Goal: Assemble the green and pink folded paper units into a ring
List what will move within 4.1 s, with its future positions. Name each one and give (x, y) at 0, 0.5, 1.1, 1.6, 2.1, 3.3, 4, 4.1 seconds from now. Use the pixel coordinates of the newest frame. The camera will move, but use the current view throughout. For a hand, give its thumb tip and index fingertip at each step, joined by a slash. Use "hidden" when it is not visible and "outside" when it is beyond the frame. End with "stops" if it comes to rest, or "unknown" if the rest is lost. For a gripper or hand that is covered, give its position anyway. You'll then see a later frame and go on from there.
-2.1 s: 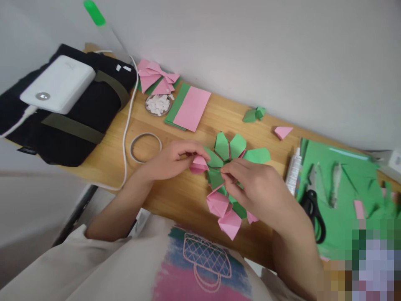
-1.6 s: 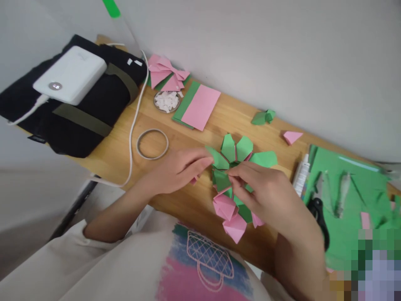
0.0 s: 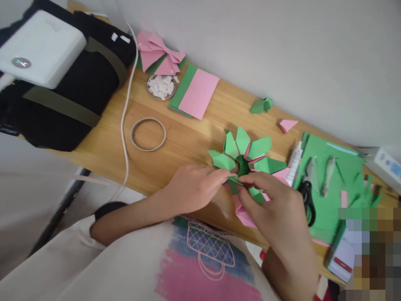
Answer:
pink folded paper unit: hidden (216, 166) (219, 171) (216, 168) (209, 161) (214, 165) (214, 168) (214, 169)
left hand: (221, 180)/(226, 177) (227, 143)/(226, 154) (243, 159)/(227, 165) (224, 156)/(229, 162) (219, 166)/(223, 153) (226, 160)/(224, 155) (228, 165)/(225, 167) (228, 164)/(225, 170)
right hand: (245, 185)/(236, 184) (240, 188)/(230, 187) stops

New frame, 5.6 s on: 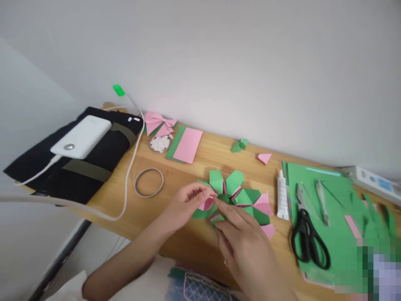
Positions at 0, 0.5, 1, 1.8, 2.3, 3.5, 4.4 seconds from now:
pink folded paper unit: (207, 201) (208, 203) (208, 204) (194, 207) (196, 211) (202, 216) (205, 213)
left hand: (215, 190)/(215, 197) (218, 196)/(214, 202) (216, 196)/(214, 200) (203, 193)/(202, 202) (205, 201)/(204, 206) (211, 213)/(209, 213) (215, 209)/(211, 216)

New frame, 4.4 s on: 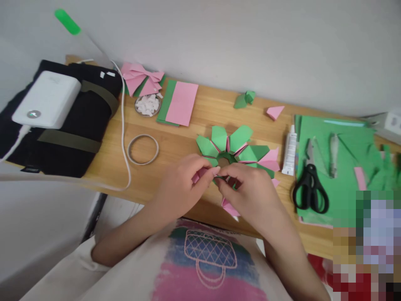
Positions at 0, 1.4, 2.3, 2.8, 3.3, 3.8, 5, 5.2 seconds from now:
pink folded paper unit: (204, 174) (211, 168) (212, 172) (213, 170) (215, 172) stops
left hand: (215, 170)/(212, 177) (213, 161)/(212, 175) (205, 167)/(219, 166) (207, 165)/(217, 168) (209, 166)/(223, 167) (209, 168)/(223, 170) stops
right hand: (222, 180)/(217, 186) (233, 175)/(218, 175) (234, 173)/(219, 167) (234, 173)/(219, 168) (234, 172)/(221, 168) (234, 174)/(221, 170) (238, 172)/(224, 172) (237, 173)/(224, 178)

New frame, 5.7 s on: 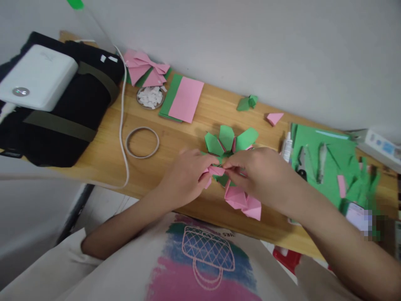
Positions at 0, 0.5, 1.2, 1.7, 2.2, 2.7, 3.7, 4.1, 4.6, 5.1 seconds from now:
green and pink origami ring: (232, 162) (232, 161) (235, 158) (234, 156) (233, 157) (232, 157) (230, 166) (223, 186) (228, 187) (237, 177)
pink folded paper unit: (214, 172) (214, 175) (220, 177) (219, 178) (218, 178) (213, 178) (209, 186) (210, 198) (214, 197) (219, 180)
left hand: (211, 171)/(216, 171) (202, 168)/(216, 169) (212, 169)/(227, 155) (211, 168)/(223, 162) (208, 169)/(219, 165) (206, 170)/(215, 164) (202, 188)/(209, 174) (203, 206)/(210, 190) (206, 206)/(214, 194) (209, 181)/(217, 173)
right hand: (232, 169)/(226, 176) (229, 180)/(228, 184) (234, 171)/(228, 181) (239, 177)/(236, 189) (236, 177)/(235, 188) (228, 179)/(226, 180) (225, 182)/(212, 181) (235, 216)/(236, 199) (218, 217)/(226, 192) (232, 201)/(235, 173)

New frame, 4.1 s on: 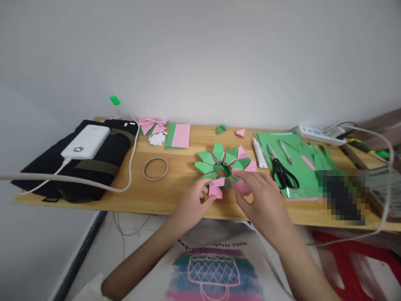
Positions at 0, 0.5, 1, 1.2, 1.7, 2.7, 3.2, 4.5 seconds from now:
green and pink origami ring: (221, 171) (224, 172) (228, 163) (229, 164) (226, 167) (225, 173) (224, 171) (225, 167)
pink folded paper unit: (216, 188) (219, 183) (218, 170) (218, 172) (224, 182) (227, 191) (226, 197) (225, 192)
left hand: (213, 196)/(214, 182) (214, 191)/(218, 183) (211, 172)/(215, 167) (213, 177)/(216, 171) (216, 183)/(218, 177) (218, 181)/(217, 175) (218, 196)/(223, 194) (220, 195)/(222, 194)
right hand: (235, 186)/(231, 174) (227, 198)/(224, 176) (231, 183)/(226, 162) (235, 182)/(232, 164) (237, 179)/(227, 182) (232, 191)/(225, 193) (231, 198)/(228, 196) (230, 191)/(225, 191)

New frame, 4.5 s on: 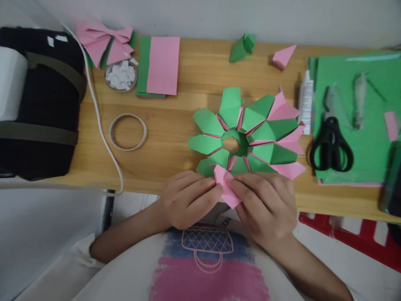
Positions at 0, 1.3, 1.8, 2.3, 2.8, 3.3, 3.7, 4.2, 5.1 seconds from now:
green and pink origami ring: (235, 143) (238, 127) (238, 129) (237, 133) (238, 133) (239, 137) (241, 144) (247, 143) (252, 150)
pink folded paper unit: (227, 187) (233, 165) (238, 167) (238, 171) (238, 171) (239, 174) (236, 181) (244, 177) (259, 185)
left hand: (217, 193)/(221, 191) (217, 166)/(225, 170) (219, 169)/(224, 164) (231, 163)/(229, 165) (225, 171)/(230, 169) (209, 167)/(212, 159) (223, 154)/(225, 154) (229, 149)/(240, 152) (237, 171)/(244, 172)
right hand: (237, 186)/(228, 186) (241, 159)/(230, 152) (251, 160)/(238, 164) (250, 163)/(237, 166) (249, 164)/(238, 167) (249, 172)/(236, 165) (248, 178)/(232, 174) (256, 174)/(232, 175) (284, 181)/(251, 178)

